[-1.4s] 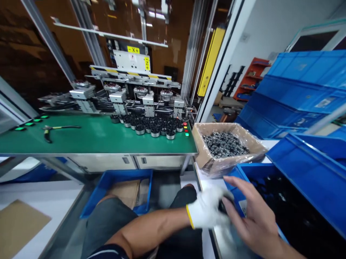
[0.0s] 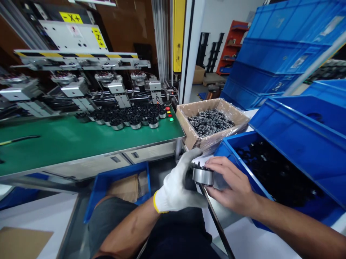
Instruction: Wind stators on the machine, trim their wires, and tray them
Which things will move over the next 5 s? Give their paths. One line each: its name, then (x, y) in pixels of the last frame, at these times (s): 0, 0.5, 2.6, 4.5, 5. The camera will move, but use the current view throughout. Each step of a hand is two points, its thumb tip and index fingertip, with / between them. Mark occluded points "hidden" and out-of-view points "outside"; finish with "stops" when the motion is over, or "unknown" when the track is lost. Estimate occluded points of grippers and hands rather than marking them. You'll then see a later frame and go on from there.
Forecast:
left hand: (212, 204)/(201, 153) (210, 196)/(204, 165) (24, 150)/(12, 148) unknown

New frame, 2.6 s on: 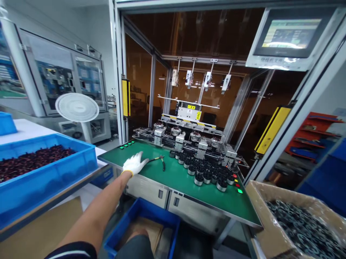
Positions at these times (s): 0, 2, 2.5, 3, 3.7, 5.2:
black and yellow wire cutters: (161, 160) (161, 160) (161, 160) (161, 160) (153, 146) (153, 109)

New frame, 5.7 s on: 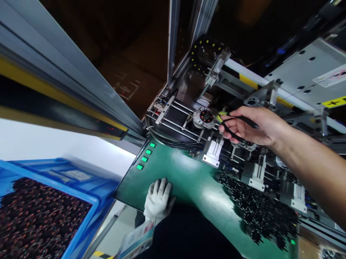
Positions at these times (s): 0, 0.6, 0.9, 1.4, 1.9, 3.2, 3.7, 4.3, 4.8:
black and yellow wire cutters: (229, 123) (287, 149) (279, 146) (330, 175) (341, 176) outside outside outside (210, 207)
left hand: (173, 195)/(170, 184) (169, 191)/(170, 182) stops
right hand: (230, 118)/(224, 122) (286, 146)/(279, 148) (275, 142)/(269, 144) (327, 173)/(315, 173) (331, 170)/(323, 172) outside outside/(345, 190) outside/(307, 223) (208, 209)/(211, 198)

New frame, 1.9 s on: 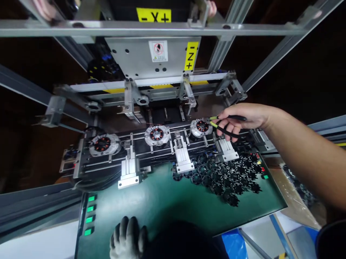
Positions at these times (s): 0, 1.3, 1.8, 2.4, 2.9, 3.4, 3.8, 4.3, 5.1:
black and yellow wire cutters: (220, 124) (267, 116) (262, 114) (256, 180) (184, 210) stops
right hand: (217, 122)/(216, 126) (263, 111)/(257, 121) (259, 108)/(253, 121) (257, 185)/(236, 174) (188, 212)/(185, 200) (187, 210)/(184, 201) (188, 210)/(184, 200) (185, 211)/(183, 200) (179, 213)/(180, 198)

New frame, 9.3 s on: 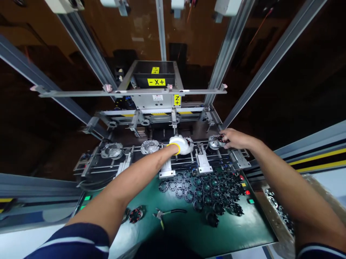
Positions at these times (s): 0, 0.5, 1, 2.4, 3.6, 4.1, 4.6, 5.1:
copper-wound stator: hidden hidden (108, 257) (118, 237) stops
copper-wound stator: (223, 140) (191, 236) (139, 229) stops
unwound steel stator with black insulator: hidden hidden hidden (111, 201) (112, 150) stops
left hand: (191, 149)/(185, 145) (193, 149)/(187, 147) outside (103, 242)/(93, 225) (96, 244)/(93, 230) (120, 160)/(115, 150) (121, 162)/(118, 150) (94, 255)/(92, 239)
right hand: (220, 150)/(221, 146) (190, 244)/(184, 238) (140, 237)/(137, 238) (106, 203)/(116, 204) (119, 154)/(111, 153) (184, 233)/(176, 227) (183, 201)/(183, 197) (161, 181)/(162, 181)

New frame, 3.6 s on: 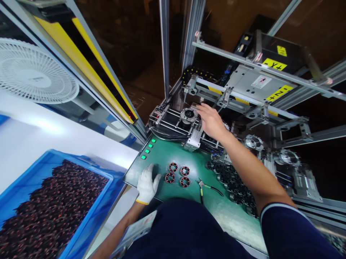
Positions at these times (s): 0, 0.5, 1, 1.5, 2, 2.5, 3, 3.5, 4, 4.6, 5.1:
unwound steel stator with black insulator: hidden hidden hidden (232, 156) (224, 125) (220, 127) (223, 127) stops
unwound steel stator with black insulator: hidden hidden hidden hidden hidden hidden (236, 188) (236, 187) (260, 139) (255, 138) (254, 140)
left hand: (158, 173)/(153, 162) (200, 125)/(194, 114) (198, 127)/(195, 115) (157, 178)/(155, 168) (161, 177)/(158, 168) (161, 177)/(158, 167) (163, 176)/(160, 167) (162, 176)/(160, 167) stops
right hand: (201, 120)/(193, 116) (226, 207)/(219, 199) (223, 184)/(222, 181) (230, 161)/(226, 161) (222, 130)/(219, 129) (226, 134)/(216, 129) (208, 194)/(202, 188) (229, 190)/(226, 190) (258, 142)/(254, 139) (254, 142)/(250, 140) (258, 152)/(251, 141)

